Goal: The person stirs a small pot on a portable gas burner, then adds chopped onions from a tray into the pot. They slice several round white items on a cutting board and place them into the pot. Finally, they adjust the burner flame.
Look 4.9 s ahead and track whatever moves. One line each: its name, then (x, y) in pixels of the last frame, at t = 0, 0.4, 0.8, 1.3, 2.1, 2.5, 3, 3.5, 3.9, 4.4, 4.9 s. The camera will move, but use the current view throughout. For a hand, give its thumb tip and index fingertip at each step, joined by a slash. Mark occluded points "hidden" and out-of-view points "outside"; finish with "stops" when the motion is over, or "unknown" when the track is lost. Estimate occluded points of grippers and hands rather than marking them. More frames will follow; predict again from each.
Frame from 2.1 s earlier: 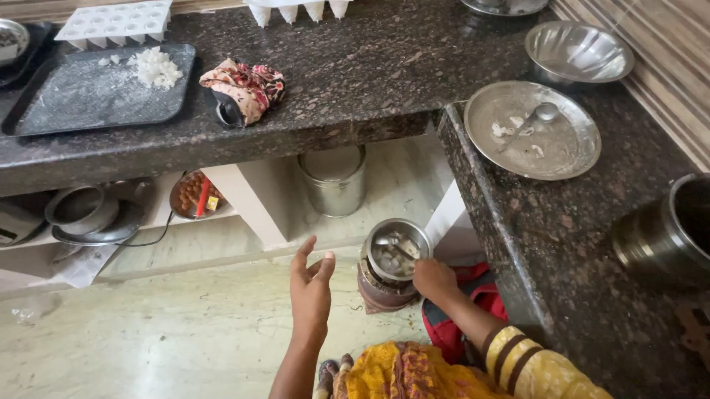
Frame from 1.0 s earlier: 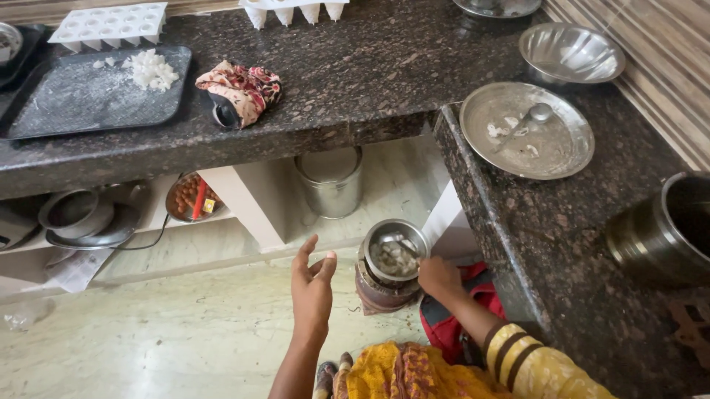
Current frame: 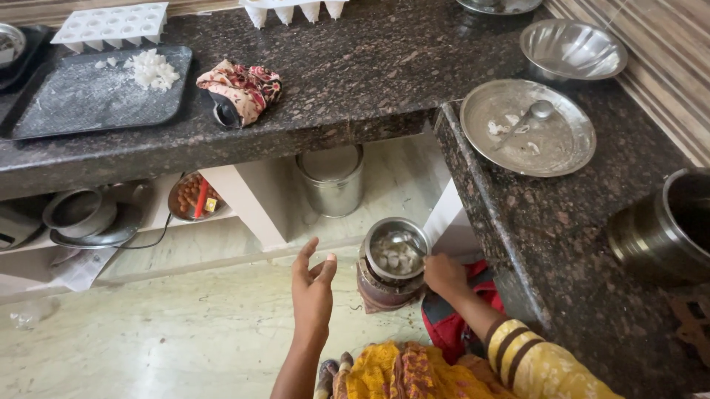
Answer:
steel stirring spoon: (414, 248) (404, 265) (405, 245) (406, 271) (410, 269) (398, 249) (407, 269) (410, 245) (401, 265) (414, 251) (395, 261)
right hand: (426, 263)/(429, 266) (422, 278)/(423, 278) (418, 263)/(418, 264) (424, 285)/(424, 284) (429, 281)/(430, 283) (414, 266)/(415, 269) (423, 278)/(426, 280) (424, 258)/(424, 261) (420, 278)/(423, 278) (429, 267)/(427, 266) (409, 274)/(412, 272)

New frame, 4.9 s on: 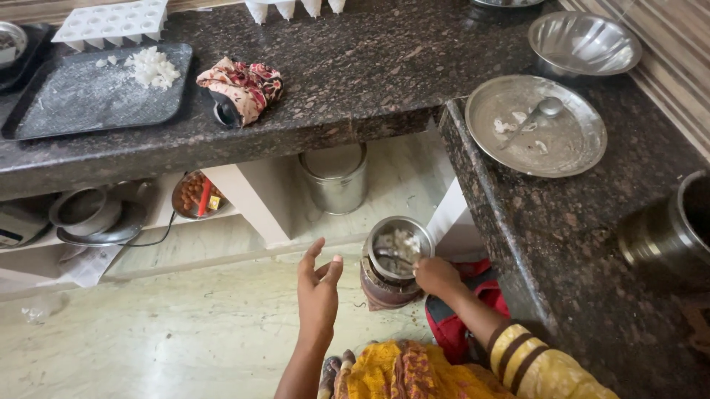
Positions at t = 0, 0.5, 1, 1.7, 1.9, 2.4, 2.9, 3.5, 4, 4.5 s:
steel stirring spoon: (401, 258) (424, 259) (402, 254) (415, 247) (418, 254) (405, 251) (415, 248) (405, 263) (412, 248) (409, 262)
right hand: (416, 271)/(419, 269) (437, 264)/(437, 267) (417, 269)/(419, 269) (427, 263)/(430, 269) (431, 271)/(433, 273) (420, 271)/(418, 272) (428, 266)/(428, 264) (419, 279)/(420, 280) (427, 263)/(427, 266) (423, 279)/(427, 281)

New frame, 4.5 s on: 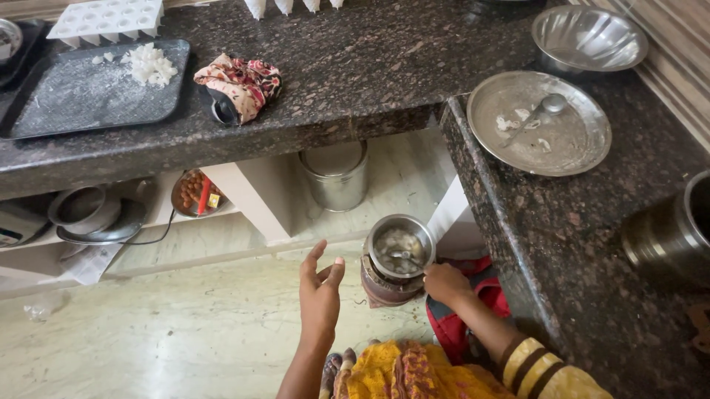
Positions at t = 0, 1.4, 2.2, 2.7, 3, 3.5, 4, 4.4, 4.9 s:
steel stirring spoon: (412, 260) (417, 244) (408, 245) (419, 261) (407, 249) (421, 258) (402, 248) (422, 256) (402, 249)
right hand: (426, 278)/(429, 279) (432, 260)/(429, 263) (422, 260)/(426, 261) (436, 275)/(436, 277) (420, 266)/(421, 268) (437, 270)/(437, 270) (416, 261)/(416, 260) (436, 268)/(436, 268) (415, 263)/(415, 265)

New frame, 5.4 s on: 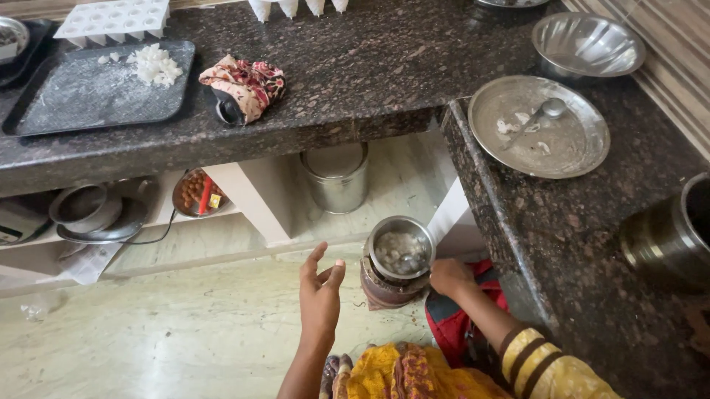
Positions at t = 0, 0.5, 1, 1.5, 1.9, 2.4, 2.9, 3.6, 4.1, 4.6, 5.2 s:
steel stirring spoon: (419, 264) (404, 250) (416, 267) (414, 243) (415, 267) (414, 251) (413, 270) (420, 250) (419, 266) (412, 251) (406, 251)
right hand: (435, 274)/(436, 274) (417, 265)/(419, 265) (436, 278)/(438, 281) (423, 261)/(422, 258) (432, 276)/(435, 278) (428, 266)/(428, 263) (427, 280)/(431, 282) (432, 268)/(432, 267) (433, 277)/(437, 279) (425, 266)/(424, 264) (420, 266)/(425, 270)

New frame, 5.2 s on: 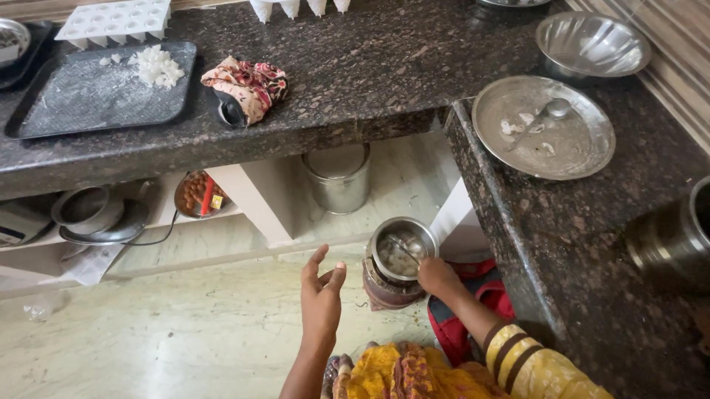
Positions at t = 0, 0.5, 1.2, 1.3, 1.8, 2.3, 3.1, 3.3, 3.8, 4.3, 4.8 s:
steel stirring spoon: (407, 252) (416, 259) (406, 261) (406, 263) (420, 263) (414, 261) (407, 253) (403, 252) (410, 255) (407, 259) (415, 261)
right hand: (421, 266)/(425, 271) (431, 270)/(430, 271) (421, 281)/(420, 285) (420, 284)/(423, 287) (434, 275)/(436, 281) (435, 286)/(440, 296) (422, 265)/(423, 267) (416, 262)/(418, 264) (425, 259)/(431, 268) (425, 271)/(426, 275) (436, 268)/(437, 272)

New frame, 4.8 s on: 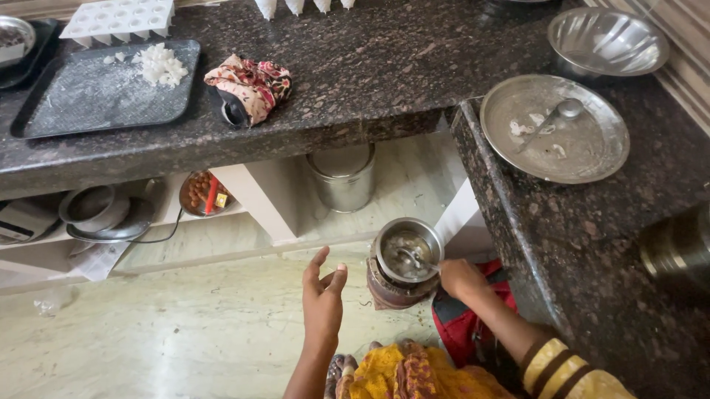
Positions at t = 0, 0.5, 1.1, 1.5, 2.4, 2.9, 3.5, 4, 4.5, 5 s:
steel stirring spoon: (423, 263) (422, 259) (419, 252) (415, 250) (414, 246) (414, 254) (412, 251) (413, 245) (424, 248) (409, 264)
right hand: (444, 269)/(444, 274) (443, 268)/(444, 272) (439, 263)/(440, 266) (434, 262)/(437, 270) (434, 259)/(433, 261) (435, 264)/(436, 266) (428, 261)/(433, 259) (432, 246)/(433, 251) (445, 256)/(446, 261) (434, 267)/(437, 275)

